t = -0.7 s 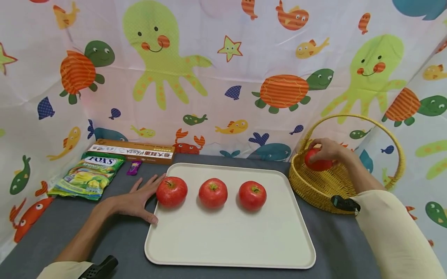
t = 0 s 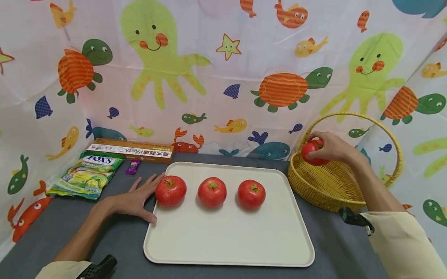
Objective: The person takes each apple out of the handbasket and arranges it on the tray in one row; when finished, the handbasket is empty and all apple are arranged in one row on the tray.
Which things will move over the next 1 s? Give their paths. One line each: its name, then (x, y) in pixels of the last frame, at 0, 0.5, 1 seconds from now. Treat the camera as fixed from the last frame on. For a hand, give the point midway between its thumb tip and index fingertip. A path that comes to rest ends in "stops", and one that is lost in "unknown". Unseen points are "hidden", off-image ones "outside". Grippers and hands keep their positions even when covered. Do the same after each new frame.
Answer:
red apple: (316, 153) (308, 158) hidden
right hand: (307, 149) (300, 158) unknown

